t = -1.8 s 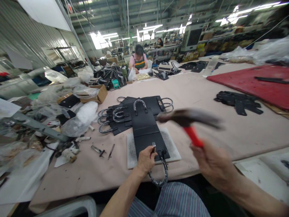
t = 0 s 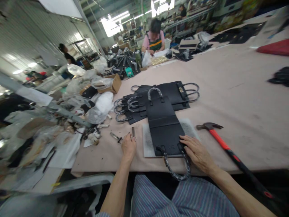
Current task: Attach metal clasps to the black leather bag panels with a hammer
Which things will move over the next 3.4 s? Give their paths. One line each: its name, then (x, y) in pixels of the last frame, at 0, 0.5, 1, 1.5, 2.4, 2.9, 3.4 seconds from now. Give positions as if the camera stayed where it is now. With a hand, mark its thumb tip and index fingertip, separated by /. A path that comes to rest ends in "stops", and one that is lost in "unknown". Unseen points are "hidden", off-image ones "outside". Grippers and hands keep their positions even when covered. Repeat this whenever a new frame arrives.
claw hammer with red and black handle: (225, 147) (225, 147) (225, 147) (225, 147) (225, 147) (225, 147) (227, 155)
thin dark metal hole punch: (127, 138) (127, 138) (133, 131) (167, 137) (169, 138) (171, 141) (170, 143)
left hand: (133, 138)/(131, 135) (127, 137)/(126, 138) (136, 130)/(136, 131) (168, 138)/(167, 139) (168, 140)/(170, 141) (170, 143)/(172, 144) (170, 144)/(173, 145)
right hand: (185, 147)/(179, 142) (184, 147)/(179, 142) (184, 145)/(178, 141) (186, 145)/(179, 141) (186, 146)/(179, 141) (203, 144)/(199, 137) (217, 147)/(218, 150)

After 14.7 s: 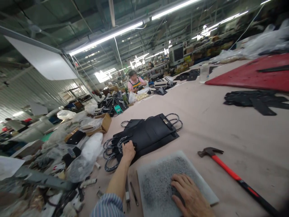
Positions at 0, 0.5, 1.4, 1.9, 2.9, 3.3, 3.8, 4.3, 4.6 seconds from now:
black leather bag panel with handles and clasp: (147, 133) (159, 147) (177, 189) (158, 163) (151, 164) (152, 162) stops
flat pronged metal punch with white tape: (127, 194) (127, 194) (127, 194) (127, 194) (125, 189) (125, 190) (128, 188) stops
metal punch with cross guide and white tape: (101, 194) (101, 194) (101, 194) (101, 194) (101, 194) (101, 194) (101, 194) (105, 197) (110, 192)
left hand: (133, 147)/(133, 144) (144, 176)/(146, 175) (126, 212)/(139, 207) (119, 139)/(124, 136) (131, 189)/(126, 192) (127, 191)/(127, 195) (120, 191)/(120, 194) (111, 198)/(109, 203) (114, 195)/(113, 198)
right hand: (177, 195)/(171, 187) (189, 192)/(185, 182) (209, 172)/(204, 164) unknown

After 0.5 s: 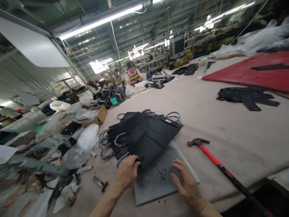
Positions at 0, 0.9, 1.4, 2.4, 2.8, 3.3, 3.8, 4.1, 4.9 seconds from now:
black leather bag panel with handles and clasp: (153, 137) (166, 173) (150, 152) (144, 153) (146, 150) stops
metal punch with cross guide and white tape: (100, 183) (100, 183) (100, 183) (100, 183) (100, 183) (100, 183) (100, 182) (105, 177) (122, 180)
left hand: (137, 163)/(139, 162) (119, 193)/(131, 189) (113, 130)/(119, 127) (124, 174)/(120, 177) (121, 177)/(120, 180) (114, 176)/(114, 179) (106, 183)/(104, 187) (108, 180)/(107, 182) (127, 182)/(124, 177)
right hand: (175, 176)/(172, 167) (195, 159)/(191, 153) unknown

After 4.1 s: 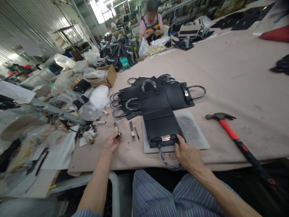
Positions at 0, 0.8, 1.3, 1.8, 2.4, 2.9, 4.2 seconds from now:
metal punch with cross guide and white tape: (117, 131) (134, 135) (141, 134) (146, 140) (145, 139) (147, 143) (148, 140)
left hand: (120, 133)/(119, 134) (140, 136)/(136, 132) (148, 135)/(145, 133) (153, 141)/(151, 139) (151, 140)/(150, 139) (153, 143)/(151, 140) (153, 142)/(152, 139)

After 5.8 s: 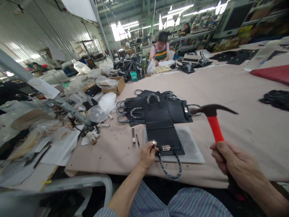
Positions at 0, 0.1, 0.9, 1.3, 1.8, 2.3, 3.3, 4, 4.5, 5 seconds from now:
claw hammer with red and black handle: (220, 143) (219, 138) (211, 132) (201, 150) (227, 154) stops
metal punch with cross guide and white tape: (154, 145) (154, 144) (154, 143) (154, 144) (153, 144) (146, 141) (132, 137) (163, 140) (163, 140) (164, 142)
left hand: (155, 148)/(157, 146) (155, 148)/(157, 146) (155, 148)/(157, 146) (155, 148)/(157, 146) (156, 147)/(157, 145) (152, 144)/(152, 143) (139, 138)/(139, 139) (170, 143)/(170, 142) (170, 143)/(169, 142) (172, 145)/(171, 144)
right hand: (217, 142)/(213, 153) (208, 144)/(210, 152) (197, 150)/(202, 155) (197, 153)/(204, 163) (197, 151)/(196, 142) (181, 152)/(175, 143) (177, 153)/(171, 145) (182, 155)/(181, 143) (184, 155)/(180, 150) (184, 156)/(179, 155)

